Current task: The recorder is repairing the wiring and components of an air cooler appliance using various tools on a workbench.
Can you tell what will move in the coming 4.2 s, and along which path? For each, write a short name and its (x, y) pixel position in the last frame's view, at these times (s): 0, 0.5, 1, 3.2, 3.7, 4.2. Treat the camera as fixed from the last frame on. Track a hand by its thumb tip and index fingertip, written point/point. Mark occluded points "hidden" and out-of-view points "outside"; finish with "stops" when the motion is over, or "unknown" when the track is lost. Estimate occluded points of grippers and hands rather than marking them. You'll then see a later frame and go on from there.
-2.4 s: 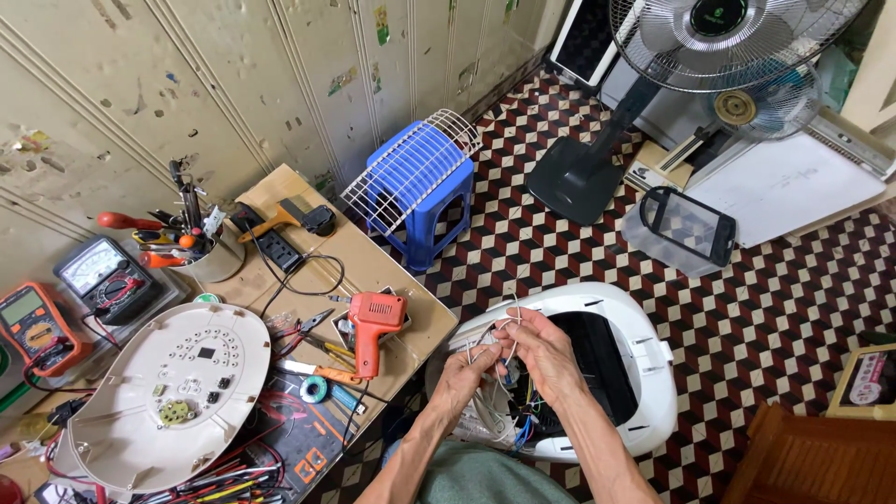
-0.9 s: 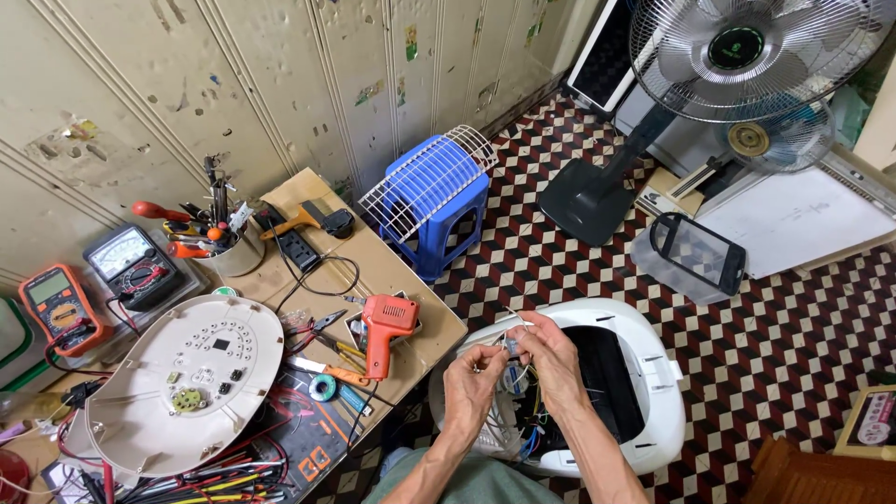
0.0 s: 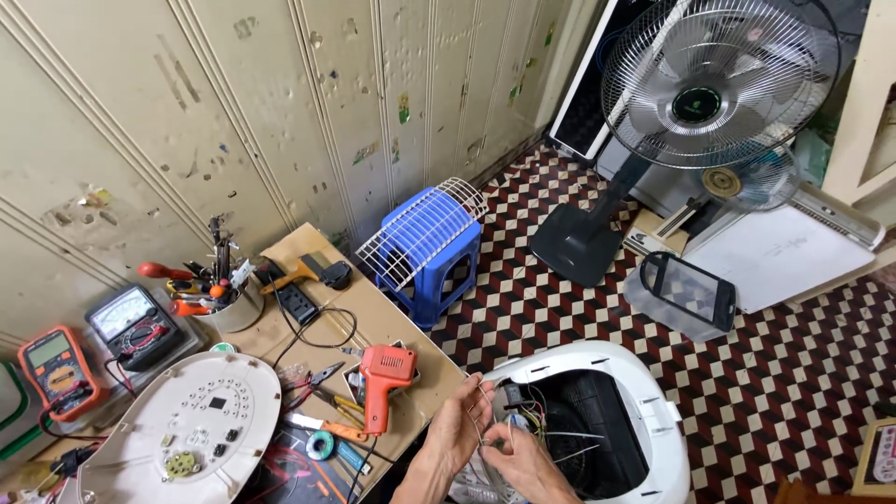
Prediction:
white air cooler body: (567, 431) (567, 431) (567, 431) hidden (545, 351) (538, 304)
thin white wires: (484, 417) (486, 414) (466, 407) (550, 440) stops
left hand: (473, 379)/(481, 378) (469, 384)/(475, 380) (461, 425)/(467, 405) unknown
right hand: (484, 455)/(489, 452) (487, 429)/(484, 432) (474, 417)/(470, 416) unknown

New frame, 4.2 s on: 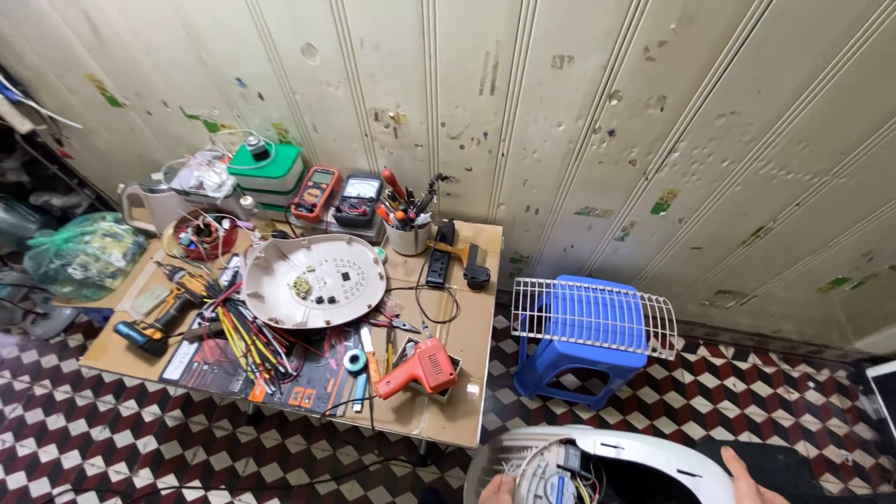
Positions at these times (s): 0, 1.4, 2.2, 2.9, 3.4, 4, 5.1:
white air cooler body: (609, 479) (640, 470) stops
thin white wires: (539, 455) (539, 391) (525, 390) (525, 397) (542, 395) (569, 383) (562, 385)
left hand: (510, 479)/(517, 478) (528, 387)/(530, 382) (517, 398)/(521, 398) (524, 405)/(521, 405) (543, 402)/(539, 401) (568, 390)/(567, 389) (570, 396)/(569, 391)
right hand: (721, 455)/(719, 462) (562, 383)/(549, 393) (548, 365)/(534, 377) (542, 380)/(532, 388) (561, 381)/(553, 389) (587, 374)/(576, 379) (576, 391)/(569, 387)

